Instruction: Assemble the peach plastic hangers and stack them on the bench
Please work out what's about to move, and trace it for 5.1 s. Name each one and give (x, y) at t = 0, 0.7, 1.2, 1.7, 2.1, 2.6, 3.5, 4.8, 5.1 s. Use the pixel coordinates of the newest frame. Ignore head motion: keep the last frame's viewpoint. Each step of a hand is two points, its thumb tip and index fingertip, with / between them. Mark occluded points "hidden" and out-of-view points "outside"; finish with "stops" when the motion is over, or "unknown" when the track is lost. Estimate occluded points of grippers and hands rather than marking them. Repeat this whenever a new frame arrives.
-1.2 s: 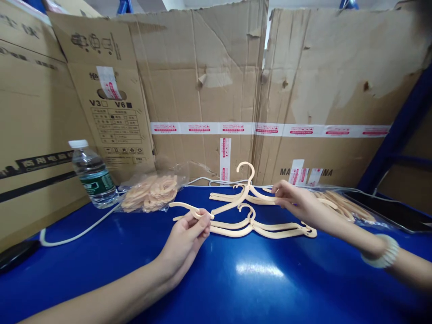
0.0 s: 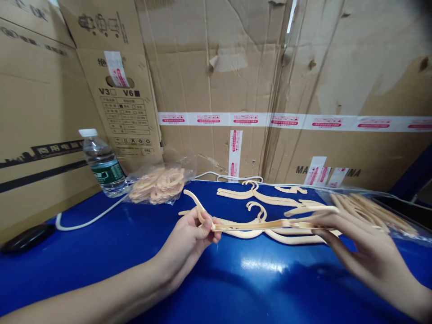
peach plastic hanger body: (285, 223) (288, 212) (281, 196) (263, 231) (265, 229) (264, 225) stops
peach curved hanger end piece: (200, 207) (189, 204) (196, 213) (190, 235) (196, 226) (196, 230) (196, 228) (200, 229) (201, 229)
left hand: (221, 219)/(211, 224) (221, 213)/(207, 219) (251, 282)/(262, 275) outside/(267, 269) (253, 320)/(268, 268) (255, 313)/(261, 265) (254, 313)/(260, 264) (204, 230)/(210, 219) (204, 228)/(208, 223)
right hand: (321, 231)/(310, 229) (324, 235)/(311, 231) (312, 227)/(309, 224) (304, 251)/(306, 258) (308, 245)/(304, 251) (306, 236)/(302, 241) (305, 232)/(300, 237) (308, 239)/(298, 240) (307, 238)/(298, 240)

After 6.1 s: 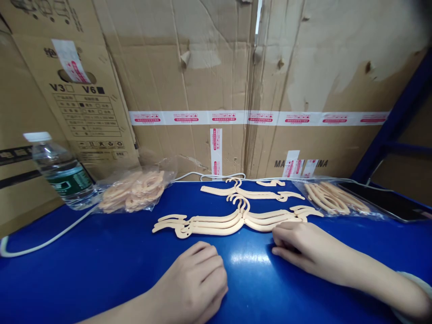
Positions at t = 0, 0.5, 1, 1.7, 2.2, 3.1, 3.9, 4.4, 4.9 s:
peach curved hanger end piece: (269, 184) (269, 184) (269, 184) (269, 184) (269, 184) (271, 183) (216, 228) (207, 233) (183, 215)
left hand: (221, 277)/(221, 301) (215, 268)/(214, 287) (220, 267)/(214, 280) (221, 269)/(211, 279) (223, 267)/(235, 262) (212, 261)/(220, 278) (232, 258)/(232, 247) (223, 242)/(221, 248) (213, 222)/(203, 228)
right hand: (276, 246)/(287, 255) (274, 247)/(286, 255) (274, 247)/(287, 254) (276, 247)/(286, 255) (283, 200)/(286, 204) (278, 184)/(279, 179) (237, 238)/(246, 246) (225, 250)/(236, 254) (258, 197)/(259, 199)

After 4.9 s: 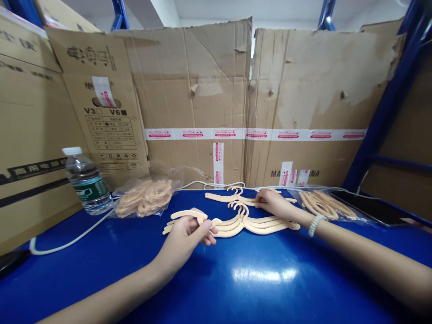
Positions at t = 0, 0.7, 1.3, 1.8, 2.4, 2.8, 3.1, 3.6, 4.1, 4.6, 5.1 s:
peach plastic hanger body: (239, 198) (257, 209) (259, 219) (251, 227) (254, 199) (243, 223) stops
peach curved hanger end piece: (194, 214) (184, 210) (192, 214) (185, 215) (176, 220) (177, 247) (187, 238) (186, 227) (182, 233) stops
left hand: (217, 220)/(209, 226) (200, 218)/(197, 223) (203, 221)/(202, 226) (204, 225)/(193, 231) (204, 225)/(198, 225) (221, 287)/(243, 272) (223, 297)/(236, 261) (218, 289)/(231, 252) (212, 270)/(227, 263) (209, 271)/(226, 269) (212, 267)/(226, 268)
right hand: (256, 203)/(257, 205) (273, 215)/(270, 216) (276, 220)/(274, 221) (275, 228)/(271, 230) (274, 224)/(272, 223) (272, 236)/(276, 240) (276, 240)/(276, 242) (276, 232)/(277, 233) (274, 237)/(276, 239) (275, 233)/(276, 237) (274, 230)/(278, 235)

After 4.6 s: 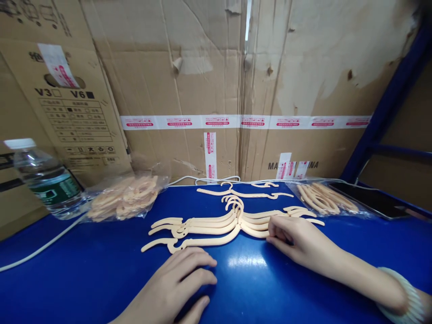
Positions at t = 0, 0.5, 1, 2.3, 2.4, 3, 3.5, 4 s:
peach curved hanger end piece: (265, 184) (265, 184) (265, 184) (265, 184) (265, 184) (265, 184) (263, 181) (197, 227)
left hand: (197, 290)/(217, 286) (199, 284)/(217, 286) (201, 285)/(219, 289) (205, 301)/(224, 310) (208, 302)/(229, 312) (218, 293)/(227, 301) (215, 294)/(231, 297) (216, 247)/(211, 251)
right hand: (274, 235)/(275, 240) (273, 232)/(277, 238) (276, 217)/(281, 223) (282, 183)/(280, 184) (279, 181)/(276, 182) (268, 186)/(268, 184) (272, 186)/(270, 186) (208, 258)/(216, 245)

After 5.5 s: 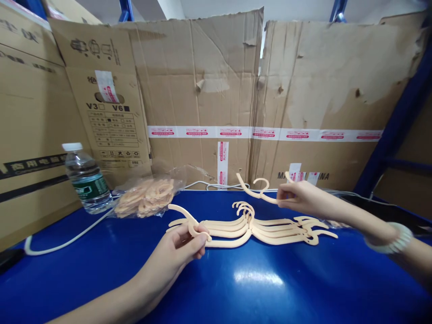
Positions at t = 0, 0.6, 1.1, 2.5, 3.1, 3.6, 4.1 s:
peach plastic hanger body: (261, 195) (270, 206) (277, 213) (270, 232) (263, 250) (265, 226) (251, 231)
peach curved hanger end piece: (190, 219) (186, 217) (187, 217) (193, 223) (185, 227) (175, 230) (169, 268)
left hand: (211, 234)/(207, 236) (205, 227)/(203, 231) (204, 226)/(204, 230) (207, 237)/(202, 244) (208, 240)/(198, 245) (207, 234)/(195, 236) outside/(252, 298)
right hand: (278, 203)/(282, 206) (284, 221)/(283, 223) (284, 226)/(287, 231) (284, 237)/(280, 245) (286, 255)/(271, 255) (280, 243)/(275, 242) (270, 248)/(265, 251)

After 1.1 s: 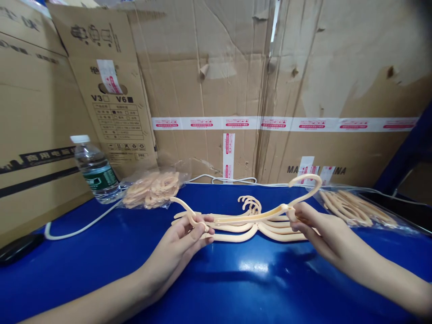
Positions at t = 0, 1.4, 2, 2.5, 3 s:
peach plastic hanger body: (286, 209) (275, 228) (267, 247) (269, 222) (255, 226)
peach curved hanger end piece: (190, 211) (196, 217) (188, 221) (178, 223) (173, 260)
left hand: (207, 220)/(208, 224) (211, 232)/(205, 238) (212, 234)/(201, 239) (210, 229)/(198, 229) outside/(256, 296)
right hand: (294, 223)/(297, 228) (294, 235)/(289, 243) (295, 254)/(279, 253) (289, 242)/(284, 240) (278, 245)/(272, 248)

